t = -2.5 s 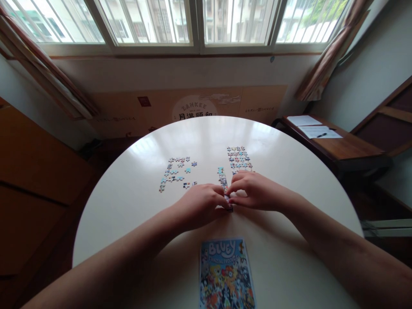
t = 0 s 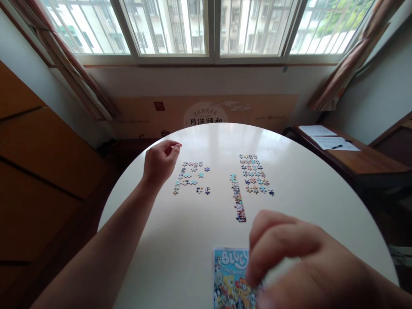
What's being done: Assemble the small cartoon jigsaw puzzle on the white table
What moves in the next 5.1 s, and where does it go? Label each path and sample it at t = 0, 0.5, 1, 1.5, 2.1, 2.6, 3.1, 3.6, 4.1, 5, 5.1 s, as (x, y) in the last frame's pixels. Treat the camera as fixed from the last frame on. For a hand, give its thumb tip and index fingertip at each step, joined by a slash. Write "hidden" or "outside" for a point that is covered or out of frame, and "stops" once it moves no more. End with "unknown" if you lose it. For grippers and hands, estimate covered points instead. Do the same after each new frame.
orange and navy jigsaw piece: (200, 190) (200, 190) (200, 190) (200, 190) (200, 190) (200, 190) (200, 190) (200, 190) (198, 195) (220, 199) (222, 201)
left hand: (179, 147)/(180, 148) (183, 153)/(184, 154) (193, 159)/(197, 159) (193, 160)/(183, 170) (187, 159)/(175, 169) (189, 152)/(175, 167) (197, 179)/(198, 183) (201, 192)/(203, 189) (190, 200)/(195, 200) (221, 202)/(225, 201) (224, 203)/(223, 201)

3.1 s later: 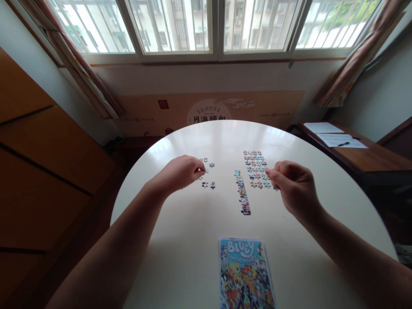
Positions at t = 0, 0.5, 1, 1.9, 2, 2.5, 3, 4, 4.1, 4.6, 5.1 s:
orange and navy jigsaw piece: (205, 185) (205, 184) (203, 189) (225, 191) (227, 194) (237, 209) (237, 205) (242, 208) stops
left hand: (202, 173)/(203, 177) (206, 186)/(208, 183) (196, 193)/(200, 193) (226, 194)/(230, 193) (229, 195)/(228, 194) (239, 209)/(239, 206) (236, 204)/(242, 205) (242, 209)/(246, 209) (242, 209)/(246, 209) (246, 209)/(242, 208) (238, 201)/(235, 202)
right hand: (267, 172)/(291, 186) (261, 174)/(287, 189) (264, 173)/(289, 187) (258, 201)/(259, 202) (257, 207)/(254, 210) (253, 212)/(249, 216) (254, 212)/(249, 216) (260, 209)/(247, 217) stops

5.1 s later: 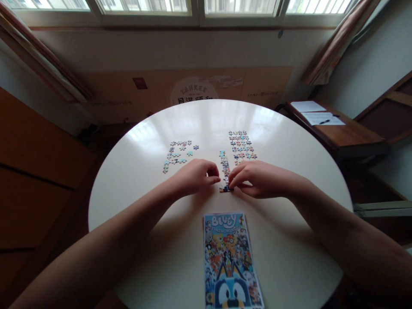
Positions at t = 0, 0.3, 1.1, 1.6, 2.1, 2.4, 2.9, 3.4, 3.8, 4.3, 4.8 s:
dark navy jigsaw piece: (172, 149) (172, 149) (172, 149) (172, 149) (168, 152) (166, 152) (158, 153) (206, 174) (212, 182) (216, 178) (218, 182)
left hand: (220, 181)/(218, 183) (221, 187)/(219, 186) (182, 135)/(179, 143) (165, 150)/(168, 151) (168, 150)/(168, 152) (169, 151)/(168, 152) (155, 157)/(158, 154) (208, 173)/(205, 171) (212, 179)/(214, 175) (216, 178)/(216, 173) (219, 182)/(218, 176)
right hand: (240, 188)/(230, 196) (241, 188)/(231, 197) (237, 180)/(226, 188) (240, 163)/(237, 174) (239, 164)/(236, 174) (239, 166)/(234, 174) (237, 168)/(232, 177) (235, 182)/(225, 190) (232, 184)/(224, 191) (223, 180)/(222, 175) (223, 184)/(220, 184)

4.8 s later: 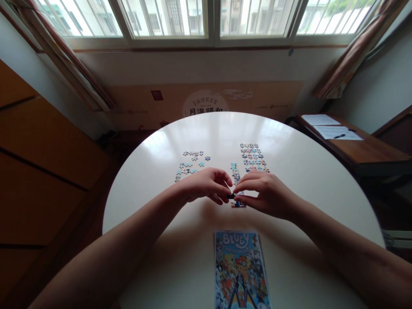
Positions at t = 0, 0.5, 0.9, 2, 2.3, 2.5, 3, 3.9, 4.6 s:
dark navy jigsaw piece: (231, 196) (227, 204) (229, 202) (229, 204) (229, 205) stops
left hand: (233, 195)/(231, 189) (229, 203)/(231, 197) (229, 201)/(231, 198) (229, 203)/(232, 203) (231, 204)/(230, 203) (229, 205)/(230, 204) (227, 202)/(227, 202) (229, 204)/(214, 207) (227, 203)/(215, 205)
right hand: (236, 198)/(234, 197) (242, 208)/(237, 211) (242, 207)/(236, 212) (243, 207)/(237, 212) (243, 207)/(237, 213) (244, 207)/(237, 212) (243, 208)/(238, 213) stops

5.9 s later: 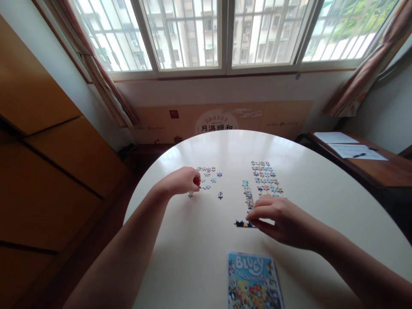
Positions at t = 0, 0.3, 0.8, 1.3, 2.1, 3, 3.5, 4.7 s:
navy and yellow jigsaw piece: (198, 185) (214, 186) (229, 217) (231, 211) (235, 222) (236, 222) (235, 221) (232, 224)
left hand: (196, 191)/(197, 189) (216, 193)/(219, 192) (230, 217)/(234, 215) (230, 210)/(237, 214) (236, 224)/(235, 223) (236, 221)/(237, 221) (235, 220)/(236, 220) (214, 173)/(209, 178)
right hand: (254, 221)/(249, 226) (254, 221)/(249, 226) (253, 225)/(248, 231) (254, 228)/(249, 231) (255, 231)/(249, 233) (253, 229)/(248, 234) (253, 230)/(246, 233) (254, 217)/(248, 219)

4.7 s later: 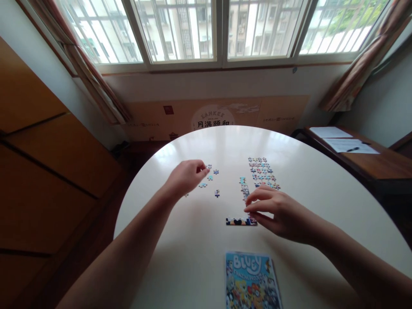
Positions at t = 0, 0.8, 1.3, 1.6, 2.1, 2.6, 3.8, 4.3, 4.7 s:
blue and white jigsaw piece: (217, 193) (217, 193) (215, 194) (211, 194) (207, 194) stops
left hand: (210, 171)/(205, 176) (213, 183)/(213, 183) (214, 195)/(214, 195) (208, 195)/(212, 195) (197, 162)/(199, 163) (192, 166)/(200, 165) (179, 163)/(185, 164) (186, 177)/(180, 183) (192, 177)/(183, 185)

